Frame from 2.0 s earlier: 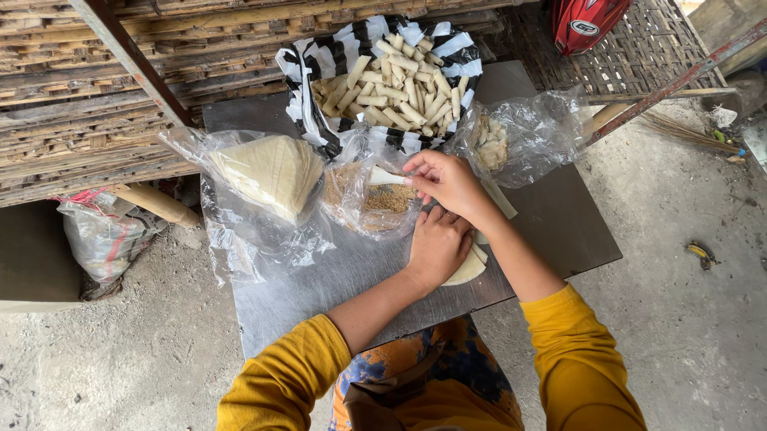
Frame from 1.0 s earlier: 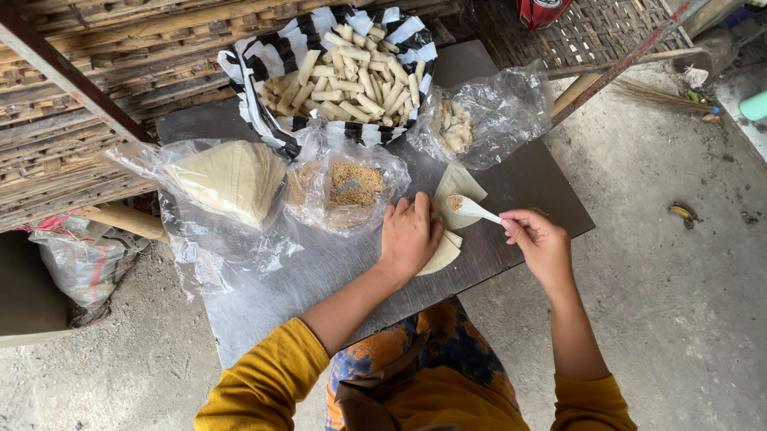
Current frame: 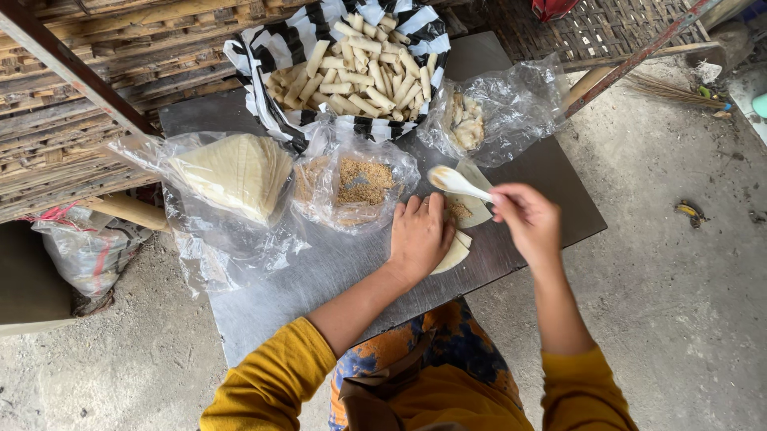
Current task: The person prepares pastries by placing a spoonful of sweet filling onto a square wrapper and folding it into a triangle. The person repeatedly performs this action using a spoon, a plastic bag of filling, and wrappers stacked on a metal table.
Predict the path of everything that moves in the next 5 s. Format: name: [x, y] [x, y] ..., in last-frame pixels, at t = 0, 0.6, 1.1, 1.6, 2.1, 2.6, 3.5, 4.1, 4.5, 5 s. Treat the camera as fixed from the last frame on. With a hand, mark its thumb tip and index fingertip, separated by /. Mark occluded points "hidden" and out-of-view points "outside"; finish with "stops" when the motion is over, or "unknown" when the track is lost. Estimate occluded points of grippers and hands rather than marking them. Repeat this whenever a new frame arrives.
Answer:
white plastic spoon: [457, 183] [368, 192] stops
left hand: [450, 221]/[438, 210] [452, 224]/[446, 209] [448, 231]/[452, 220] [447, 229]/[453, 220] [459, 223]/[452, 206] [455, 227]/[448, 219] [454, 224]/[447, 221] [452, 224]/[443, 216] [450, 219]/[438, 210] [438, 214]/[436, 196]
right hand: [497, 198]/[494, 190] [489, 208]/[500, 199] [462, 222]/[469, 209] [471, 227]/[470, 209] [466, 216]/[468, 206] [461, 225]/[477, 212] [468, 223]/[475, 223] [474, 230]/[466, 219] [470, 229]/[466, 217] [487, 205]/[464, 172]

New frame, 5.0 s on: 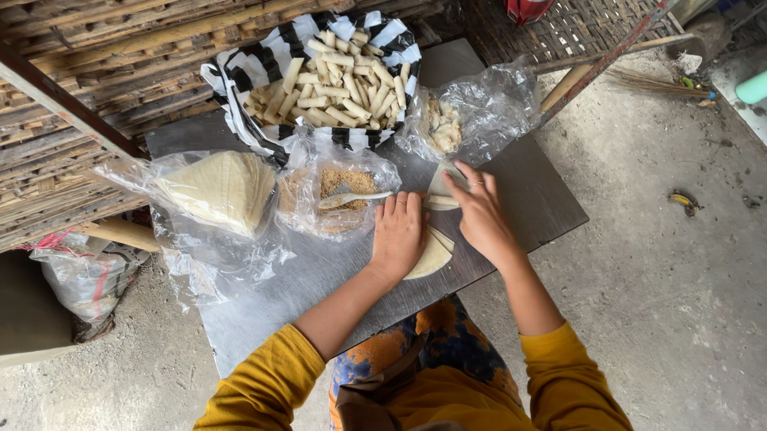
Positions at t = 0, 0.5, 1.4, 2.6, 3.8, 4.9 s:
thin pale pastry wrapper: [442, 202] [440, 173] hidden hidden hidden hidden
left hand: [424, 216]/[421, 198] [427, 217]/[422, 198] [432, 218]/[423, 202] [444, 205]/[429, 194] [433, 202]/[427, 195] [432, 205]/[430, 197]
right hand: [472, 205]/[447, 174] [449, 172]/[443, 158] [467, 122]/[445, 104] [468, 168]/[461, 156] [477, 174]/[463, 168] [483, 183]/[444, 171]

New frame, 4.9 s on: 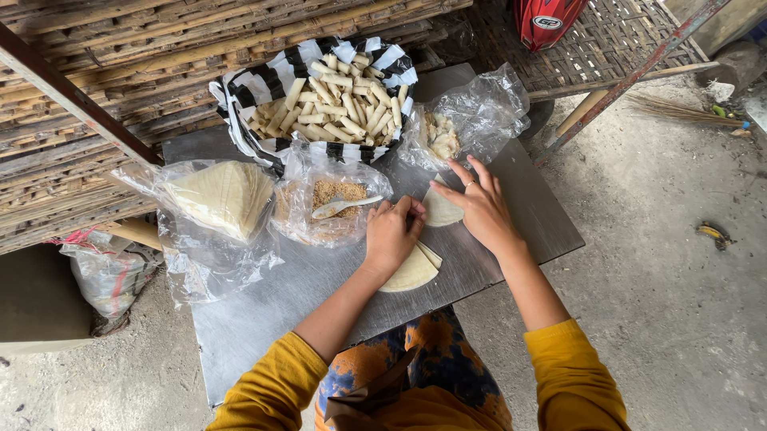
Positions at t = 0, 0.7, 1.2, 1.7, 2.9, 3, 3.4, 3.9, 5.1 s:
white plastic spoon: [340, 206] [340, 206] [340, 206] [344, 206] [352, 188] [367, 189] [460, 204] [460, 207] [347, 199]
right hand: [473, 200]/[435, 187] [455, 208]/[455, 204] [427, 184]/[420, 183] [377, 207]/[370, 195] [380, 178]/[372, 174] [404, 180]/[396, 176] [500, 207]/[494, 202] [497, 215]/[491, 209] [385, 198]/[386, 167]

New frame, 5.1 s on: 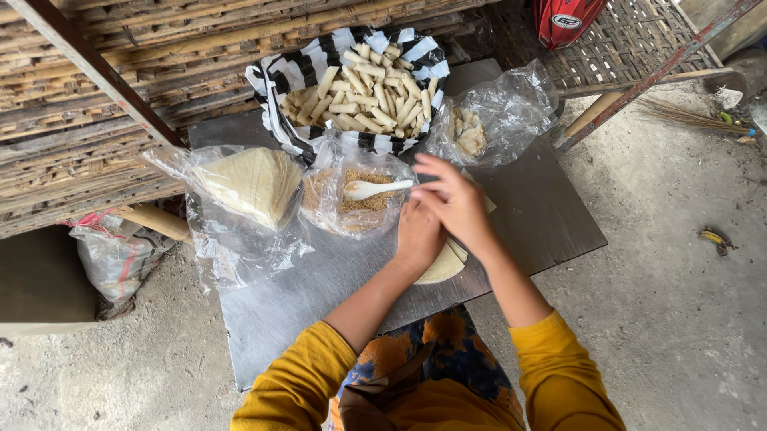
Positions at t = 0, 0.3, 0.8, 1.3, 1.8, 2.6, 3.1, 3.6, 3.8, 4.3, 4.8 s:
thin pale pastry wrapper: [482, 199] [482, 199] [475, 193] [477, 196] [487, 207] [486, 207] [480, 202] [486, 200] [490, 202] [486, 208] [502, 246]
left hand: [442, 218]/[444, 201] [452, 218]/[453, 201] [452, 221]/[459, 208] [454, 215]/[455, 212] [452, 204]/[450, 201] [456, 195]/[456, 189] [458, 195]/[450, 186] [455, 188]/[455, 186] [461, 185]/[457, 184] [453, 194]/[454, 188] [462, 227]/[456, 214]
right hand: [420, 190]/[423, 159] [502, 198]/[514, 194] [481, 199]/[488, 185] [466, 225]/[476, 191] [471, 217]/[478, 185] [474, 198]/[471, 194] [461, 192]/[466, 189] [471, 189]/[474, 185] [472, 185]/[477, 183] [478, 195]/[475, 193] [487, 232]/[489, 222]

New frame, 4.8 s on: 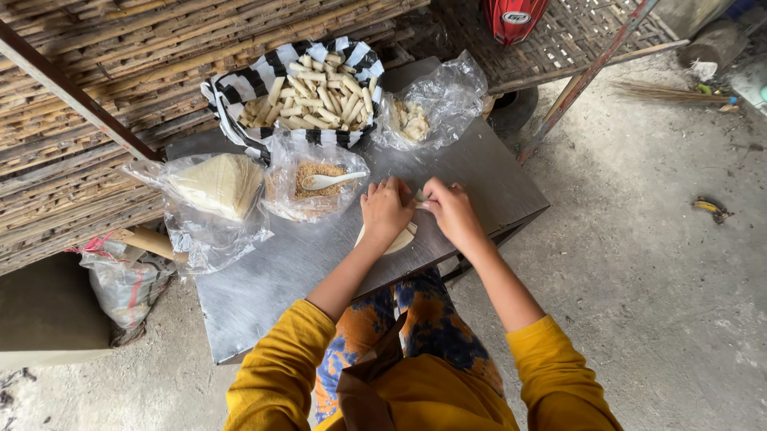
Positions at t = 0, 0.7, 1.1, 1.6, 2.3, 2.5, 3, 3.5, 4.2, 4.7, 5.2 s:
thin pale pastry wrapper: [419, 202] [420, 191] [485, 115] [344, 164] [364, 178] [364, 177] [365, 182] [356, 176] stops
left hand: [410, 203]/[403, 192] [393, 209]/[388, 198] [414, 232]/[396, 220] [344, 177]/[337, 159] [364, 185]/[359, 173] [363, 184]/[356, 172] [366, 188]/[360, 178] [356, 185]/[349, 174] stops
right hand: [428, 204]/[428, 195] [432, 198]/[423, 185] [489, 130]/[497, 134] [359, 166]/[364, 148] [432, 124]/[414, 112] [434, 122]/[415, 105] [434, 116]/[418, 115] [413, 119]/[391, 120] [384, 177]/[360, 169] [390, 173]/[366, 169] [393, 172]/[363, 171]

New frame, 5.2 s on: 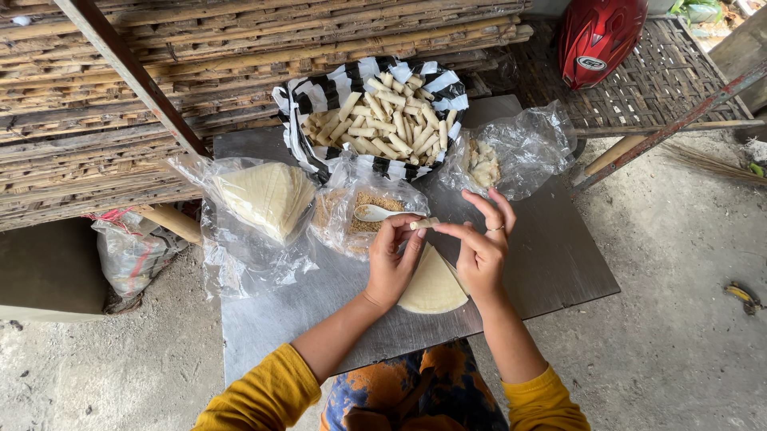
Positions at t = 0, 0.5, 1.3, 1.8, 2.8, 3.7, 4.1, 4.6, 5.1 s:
thin pale pastry wrapper: [433, 286] [433, 286] [433, 286] [433, 286] [433, 286] [434, 276] [456, 256] [508, 209] [479, 234]
left hand: [422, 233]/[416, 220] [420, 232]/[413, 221] [425, 237]/[418, 226] [422, 238]/[416, 224] [441, 259]/[441, 237] [428, 233]/[423, 218] [446, 260]/[438, 236] [445, 264]/[434, 243] [442, 256]/[435, 250]
right hand: [466, 226]/[436, 222] [465, 231]/[431, 228] [470, 233]/[435, 224] [441, 231]/[438, 220] [437, 323]/[441, 289] [445, 284]/[445, 281] [473, 255]/[470, 248] [504, 231]/[498, 218] [442, 290]/[442, 279]

